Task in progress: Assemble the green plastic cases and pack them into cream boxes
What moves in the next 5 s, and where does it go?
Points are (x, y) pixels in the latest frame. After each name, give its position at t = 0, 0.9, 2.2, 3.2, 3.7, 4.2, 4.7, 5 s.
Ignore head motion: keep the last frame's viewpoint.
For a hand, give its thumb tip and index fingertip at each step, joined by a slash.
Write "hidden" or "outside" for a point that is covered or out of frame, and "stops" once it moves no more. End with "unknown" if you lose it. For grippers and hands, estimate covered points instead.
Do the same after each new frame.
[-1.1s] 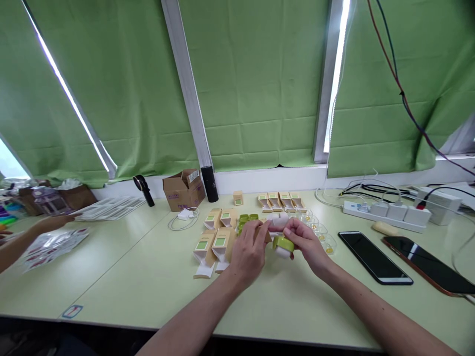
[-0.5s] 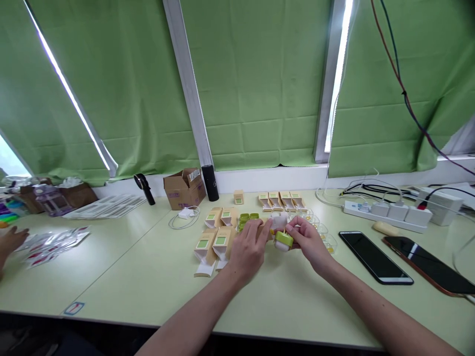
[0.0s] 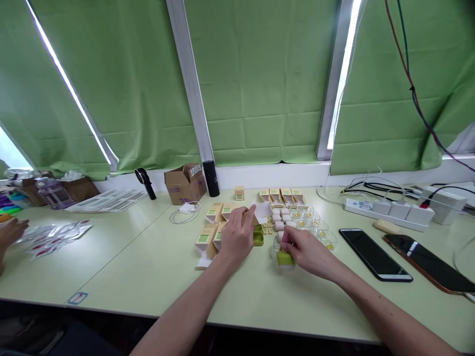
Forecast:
cream cardboard box with green label: (255, 215) (252, 213) (254, 215) (267, 211) stops
green plastic case lid: (285, 257) (281, 243) (278, 250) stops
clear plastic case base: (284, 268) (279, 259) stops
small gold ring clasp: hidden (281, 235) (278, 246) stops
left hand: (249, 224)/(255, 206) (251, 222)/(248, 202) (247, 215)/(252, 209) (262, 228)/(258, 206) stops
right hand: (285, 243)/(288, 248) (281, 231)/(284, 236) (276, 220)/(273, 218) (271, 213)/(271, 210) (269, 215)/(272, 212) stops

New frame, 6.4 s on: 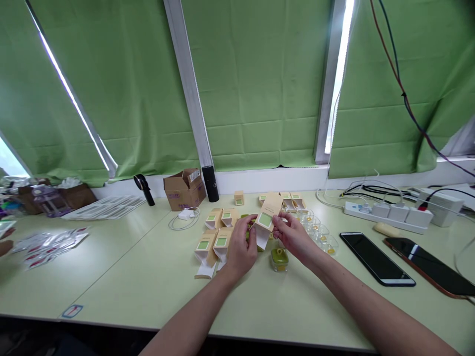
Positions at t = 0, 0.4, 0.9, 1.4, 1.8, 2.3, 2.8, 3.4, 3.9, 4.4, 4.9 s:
cream cardboard box with green label: (267, 216) (266, 218) (269, 221) (270, 222) (270, 222) (264, 213) (268, 220) (244, 192) (251, 201) (254, 200) (256, 199)
left hand: (253, 227)/(257, 218) (264, 233)/(257, 219) (255, 228)/(257, 215) (246, 219)/(254, 225) (254, 222)/(256, 232) (254, 224)/(251, 231) (251, 227)/(252, 224) (243, 191)/(242, 196) (253, 198)/(248, 199) (257, 195)/(252, 194) (278, 244)/(304, 230)
right hand: (273, 215)/(275, 217) (272, 217)/(274, 216) (273, 216)/(271, 215) (274, 217)/(272, 218) (273, 216)/(271, 217) (275, 218)/(277, 211) (276, 227)/(281, 208) (282, 235)/(282, 222) (283, 233)/(281, 222) (286, 225)/(283, 220) (291, 218)/(282, 221)

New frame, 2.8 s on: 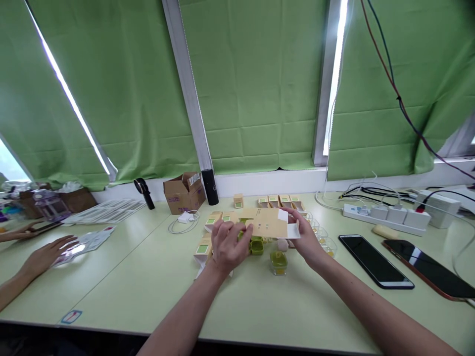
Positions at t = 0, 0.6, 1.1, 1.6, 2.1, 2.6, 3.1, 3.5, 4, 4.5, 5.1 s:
cream cardboard box with green label: (266, 223) (243, 195) (251, 204) (253, 203) stops
green plastic case lid: (278, 259) (278, 259) (278, 259) (278, 259) (278, 259) (278, 259) (278, 259) (278, 258) (284, 233) (282, 233) (273, 236)
clear plastic case base: (278, 270) (278, 270) (278, 270) (278, 270) (278, 270) (278, 270) (278, 270) (278, 269) (280, 241) (285, 240) (281, 238)
small gold ring clasp: (280, 257) hidden hidden hidden hidden hidden hidden hidden hidden hidden (266, 232)
left hand: (249, 231)/(250, 228) (242, 194)/(241, 200) (252, 201)/(247, 202) (256, 198)/(251, 197) (276, 247)/(302, 233) (280, 265)/(294, 274) (255, 220)/(247, 218) (254, 228)/(257, 229) (255, 231)/(260, 232) (266, 224)/(268, 227) (271, 228)/(267, 231)
right hand: (274, 231)/(279, 212) (280, 238)/(280, 225) (281, 237)/(280, 226) (284, 229)/(282, 223) (289, 222)/(280, 224) (289, 221)/(277, 222) (275, 239)/(274, 233) (283, 270)/(274, 254) (293, 241)/(280, 229) (291, 228)/(280, 225) (278, 245)/(285, 220)

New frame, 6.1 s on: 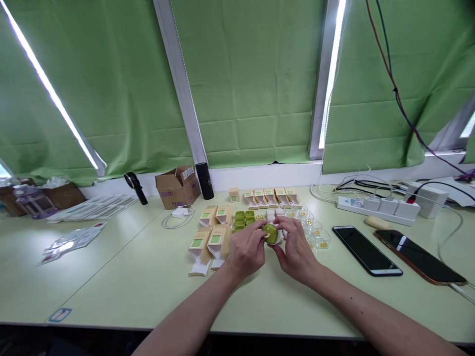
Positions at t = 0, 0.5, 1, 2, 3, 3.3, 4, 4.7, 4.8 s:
green plastic case lid: (270, 234) (268, 232) (244, 215) (246, 216) (245, 218) (247, 219) (264, 214) (268, 212) (268, 212)
clear plastic case base: (279, 236) (278, 235) (287, 226) (332, 252) stops
pale pink rounded insert: (279, 236) (278, 235) (250, 217) (252, 217) (253, 218) (253, 221) hidden hidden hidden
small gold ring clasp: (266, 233) (262, 232) (236, 214) (238, 214) (238, 216) (245, 215) (262, 212) (268, 209) (268, 209)
left hand: (262, 237)/(269, 238) (259, 234)/(265, 237) (240, 209)/(237, 216) (243, 210)/(238, 217) (245, 213)/(240, 220) (245, 216)/(240, 222) (244, 212)/(244, 225) stops
right hand: (277, 241)/(274, 230) (276, 239)/(272, 231) (285, 227)/(282, 220) (330, 249)/(329, 251) (305, 232)/(304, 220) (264, 228)/(249, 215) (263, 222)/(262, 210) (274, 213)/(266, 214) (273, 213)/(266, 214)

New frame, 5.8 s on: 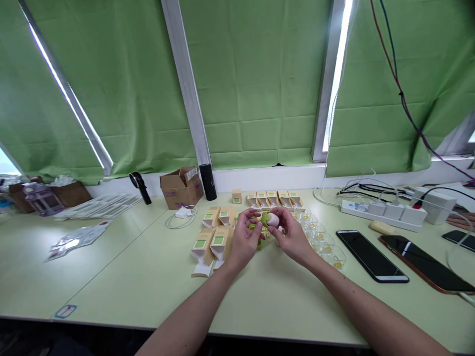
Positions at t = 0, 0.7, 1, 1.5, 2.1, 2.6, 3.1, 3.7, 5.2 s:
green plastic case lid: (266, 219) (263, 223) (261, 225) hidden hidden (263, 224) (263, 222) (256, 217) (256, 217)
pale pink rounded insert: (273, 221) (269, 224) (268, 225) (266, 226) (265, 226) (271, 224) (271, 222) (286, 210) (293, 242)
left hand: (263, 222)/(257, 212) (267, 225)/(266, 217) (264, 226)/(264, 218) (265, 227)/(264, 218) (261, 225)/(266, 220) (267, 230)/(265, 217) (266, 228)/(265, 216) (256, 220)/(252, 210) (256, 219)/(252, 211)
right hand: (267, 227)/(270, 215) (271, 230)/(264, 216) (272, 230)/(261, 218) (270, 230)/(260, 219) (269, 230)/(260, 219) (271, 226)/(266, 219) (271, 223)/(268, 220) (290, 206)/(281, 209) (305, 248)/(295, 248)

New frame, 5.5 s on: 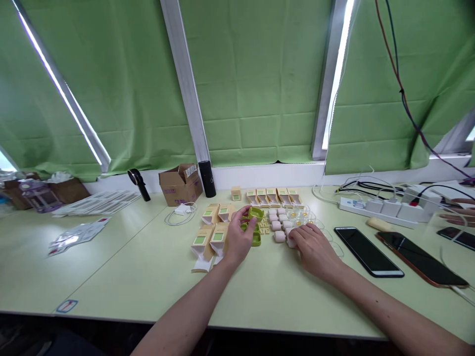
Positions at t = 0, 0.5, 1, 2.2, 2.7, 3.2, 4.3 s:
green plastic case lid: (255, 214) (256, 213) (258, 214) (267, 220) (269, 219) (270, 221) (269, 223)
small gold ring clasp: hidden hidden hidden hidden (269, 219) (262, 219) (260, 224)
left hand: (256, 216)/(251, 207) (255, 216)/(251, 207) (259, 220)/(252, 209) (271, 227)/(261, 222) (262, 220)/(257, 212) (263, 222)/(262, 215) (261, 223)/(260, 225)
right hand: (304, 245)/(293, 244) (305, 247)/(293, 244) (297, 229)/(293, 216) (268, 228)/(271, 213) (269, 228)/(272, 213) (269, 230)/(271, 215) (269, 232)/(268, 218)

